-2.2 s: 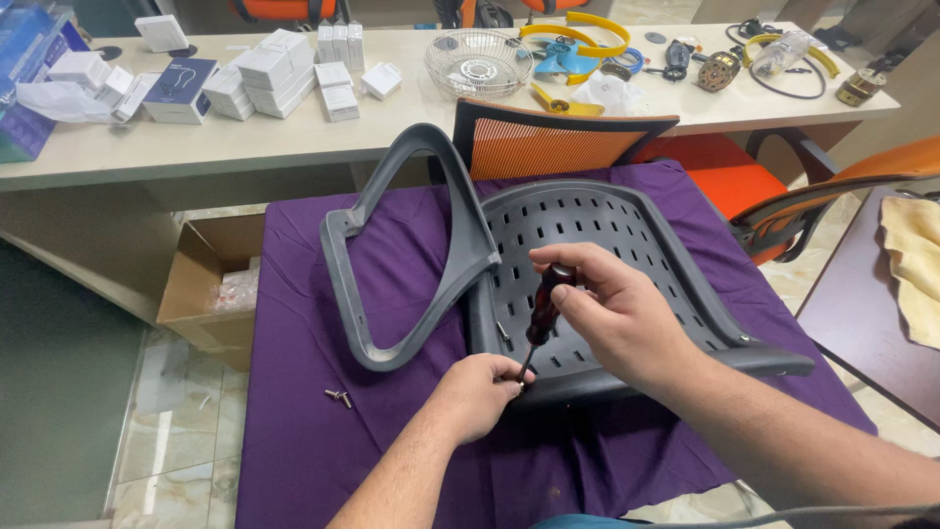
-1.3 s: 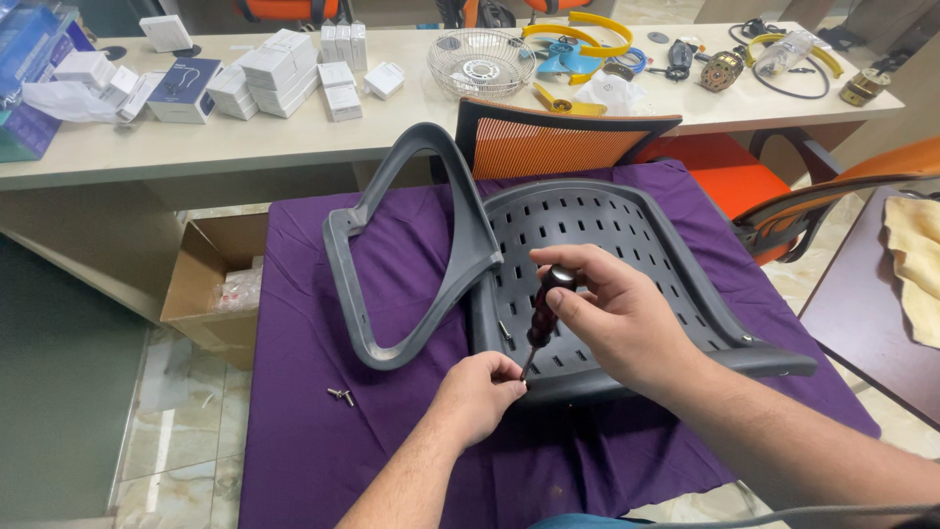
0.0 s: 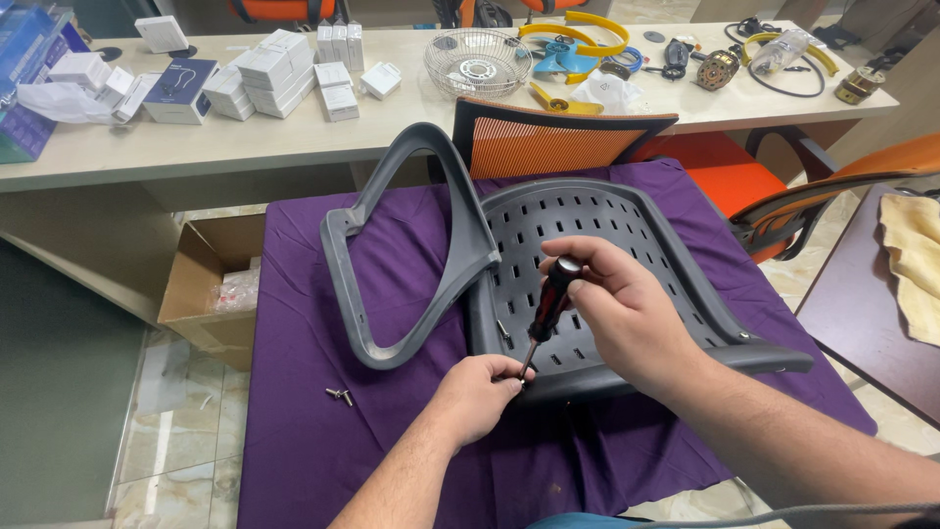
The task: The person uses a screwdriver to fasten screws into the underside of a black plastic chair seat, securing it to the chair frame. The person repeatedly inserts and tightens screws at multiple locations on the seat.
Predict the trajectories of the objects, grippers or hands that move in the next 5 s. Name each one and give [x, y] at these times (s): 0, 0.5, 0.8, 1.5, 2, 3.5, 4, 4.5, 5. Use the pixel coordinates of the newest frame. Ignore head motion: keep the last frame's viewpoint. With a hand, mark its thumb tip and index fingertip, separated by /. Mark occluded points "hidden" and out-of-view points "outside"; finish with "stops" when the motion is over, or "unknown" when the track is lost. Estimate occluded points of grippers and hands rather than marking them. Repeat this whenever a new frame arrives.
left hand: [521, 384]/[530, 378] [520, 386]/[516, 379] [520, 387]/[518, 379] [520, 388]/[519, 379] [523, 382]/[529, 376] [525, 385]/[530, 371] [522, 382]/[527, 376] [519, 384]/[514, 376] [516, 385]/[509, 382]
right hand: [574, 285]/[549, 250] [558, 295]/[535, 257] [565, 288]/[541, 254] [555, 292]/[535, 255] [556, 291]/[539, 253] [556, 298]/[544, 252] [566, 289]/[545, 246] [549, 297]/[534, 259] [546, 300]/[531, 248]

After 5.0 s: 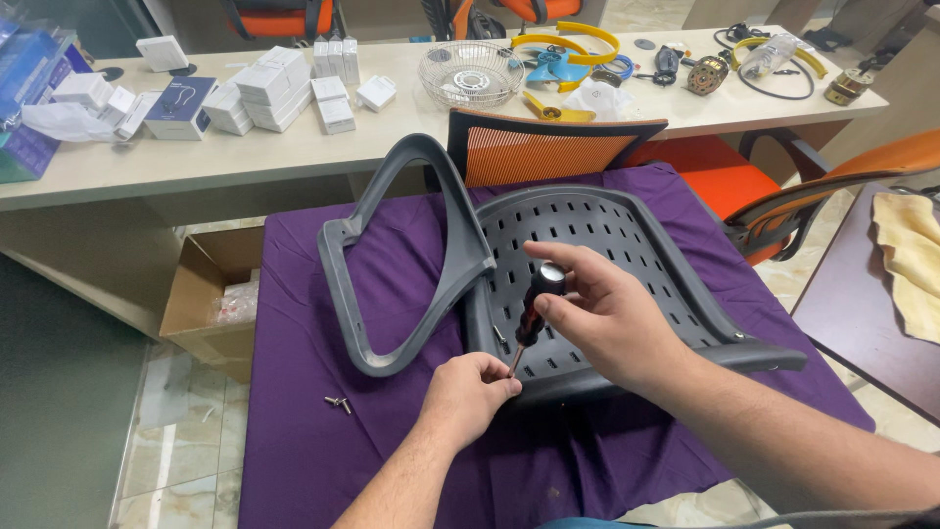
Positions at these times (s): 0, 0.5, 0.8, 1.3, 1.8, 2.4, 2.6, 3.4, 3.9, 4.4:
dark red-handled screwdriver: [535, 310] [542, 307] [553, 300] [553, 313] [559, 312] [563, 309] [564, 307] [564, 305] [578, 303] [679, 293]
small silver screw: [510, 378] [501, 371] [480, 382] [489, 376] [497, 377] hidden hidden hidden hidden [581, 352]
left hand: [513, 388]/[506, 386] [510, 377]/[498, 378] [467, 388]/[468, 383] [488, 378]/[484, 371] [497, 373]/[495, 373] [491, 375]/[488, 374] [480, 380]/[492, 372] [496, 369]/[502, 356] [505, 366]/[500, 361] [578, 348]/[575, 341]
right hand: [540, 302]/[525, 252] [550, 297]/[537, 256] [562, 291]/[553, 251] [557, 304]/[548, 274] [562, 301]/[552, 272] [570, 298]/[560, 267] [571, 297]/[565, 260] [571, 295]/[566, 261] [586, 294]/[582, 261] [688, 280]/[689, 253]

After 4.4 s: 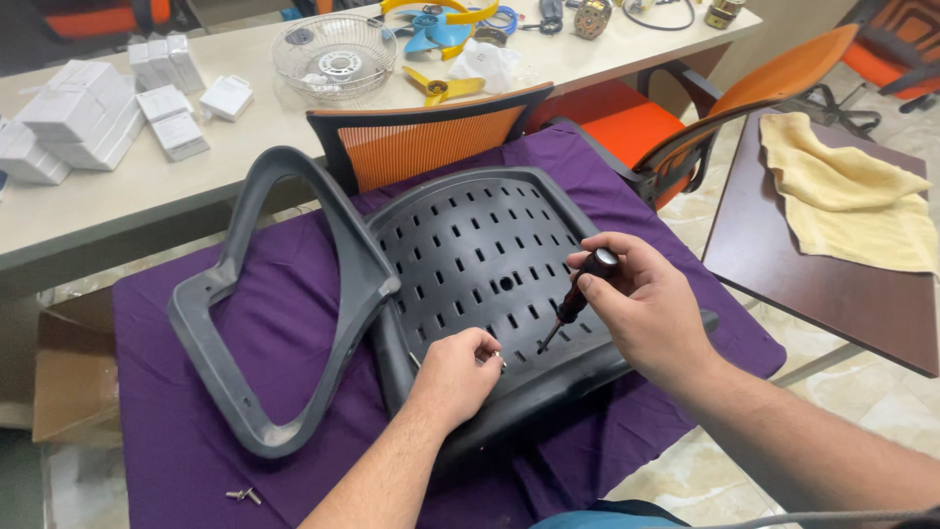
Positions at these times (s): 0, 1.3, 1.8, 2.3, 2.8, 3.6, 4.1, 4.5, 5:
dark red-handled screwdriver: [579, 292] [751, 252] [772, 241] [762, 233] [801, 222] [771, 225] [751, 226] stops
small silver screw: [501, 361] [678, 301] [703, 302] [700, 300] [712, 296] [705, 300] stops
left hand: [496, 359]/[494, 350] [670, 308]/[666, 298] [698, 306]/[694, 300] [695, 309]/[697, 299] [704, 310]/[700, 304] [696, 310]/[699, 306] [701, 309]/[694, 304] [687, 304]/[696, 307] [697, 309]/[695, 305]
right hand: [585, 278]/[582, 247] [766, 232]/[779, 206] [784, 224]/[793, 200] [773, 215]/[782, 192] [819, 194]/[828, 165] [774, 207]/[776, 179] [744, 222]/[747, 175] [751, 215]/[747, 173] [744, 217]/[738, 175]

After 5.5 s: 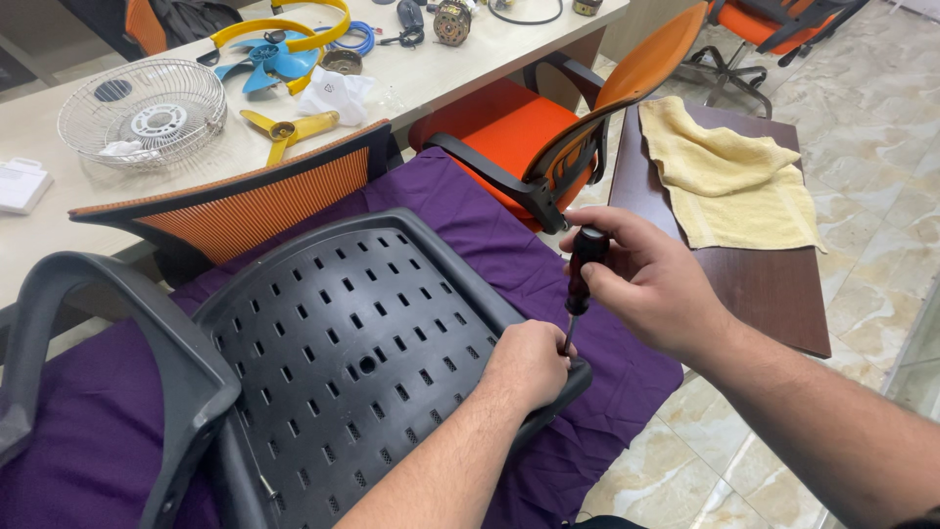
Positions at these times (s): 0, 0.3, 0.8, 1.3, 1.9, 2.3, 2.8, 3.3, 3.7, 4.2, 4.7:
left hand: [568, 362]/[571, 359] [571, 364]/[556, 360] [571, 362]/[562, 357] [582, 354]/[573, 321] [594, 301]/[580, 283] [592, 298]/[583, 282] [603, 304]/[580, 284] [602, 297]/[588, 278] [608, 301]/[578, 275] [605, 295]/[590, 280] [610, 300]/[583, 285]
right hand: [586, 274]/[569, 221] [594, 268]/[571, 220] [574, 275]/[562, 230] [593, 270]/[568, 222] [589, 275]/[574, 233] [603, 268]/[576, 225] [589, 264]/[582, 233] [610, 261]/[586, 235] [597, 260]/[586, 236] [612, 256]/[587, 225] [597, 266]/[589, 238]

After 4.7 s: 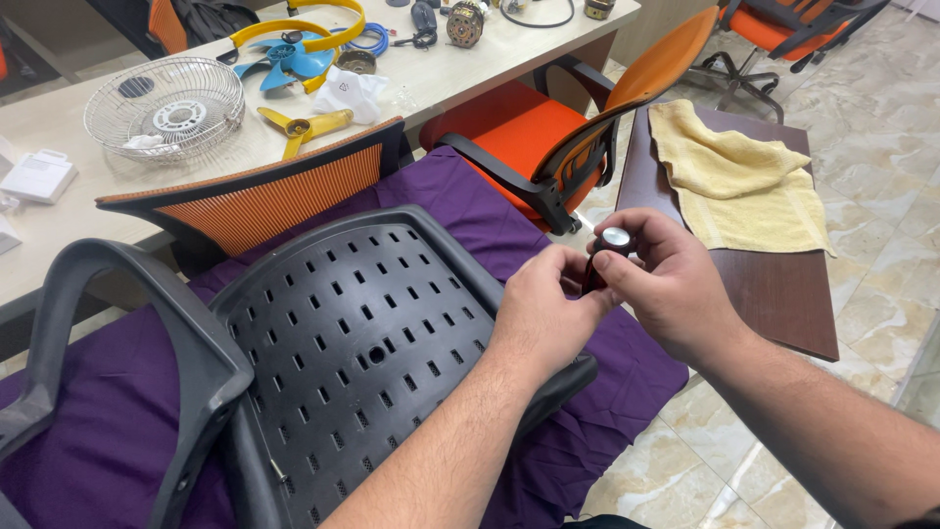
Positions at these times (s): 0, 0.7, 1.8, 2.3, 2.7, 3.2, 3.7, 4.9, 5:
dark red-handled screwdriver: [599, 272] [596, 264] [583, 268] [529, 279] [410, 338] [285, 449] [259, 480] [213, 525] [220, 526]
left hand: [618, 290]/[591, 277] [613, 289]/[601, 259] [590, 286]/[583, 273] [527, 312]/[521, 293] [386, 379]/[371, 358] outside outside outside/[225, 504] outside/[230, 512]
right hand: [605, 257]/[597, 231] [607, 251]/[594, 229] [578, 267]/[565, 238] [512, 271]/[519, 264] [407, 341]/[401, 316] [306, 442]/[285, 409] [272, 485]/[259, 451] outside [200, 525]/[186, 517]

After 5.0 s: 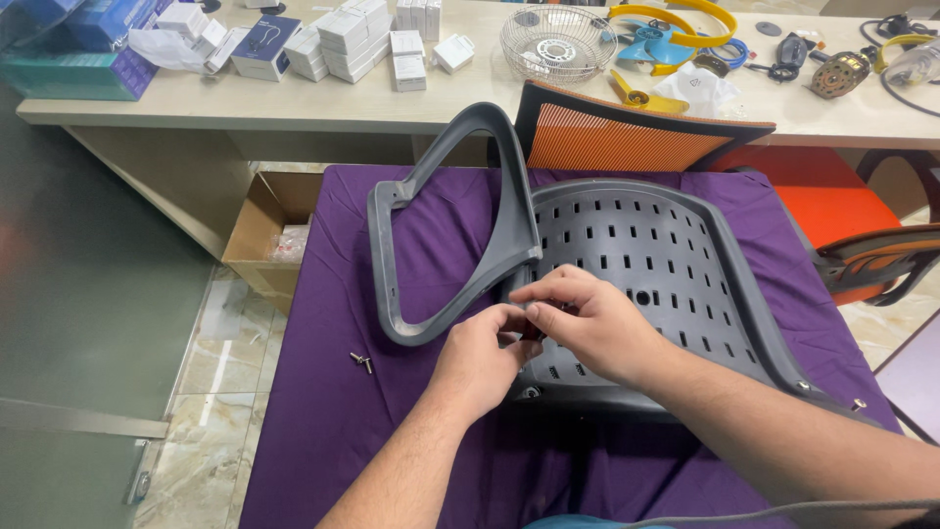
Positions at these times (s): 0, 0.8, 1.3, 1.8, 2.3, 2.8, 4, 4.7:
left hand: [538, 346]/[529, 322] [540, 342]/[531, 318] [536, 347]/[525, 322] [526, 345]/[521, 315] [528, 350]/[520, 316] [528, 351]/[513, 324] [524, 342]/[515, 306] [524, 341]/[514, 318]

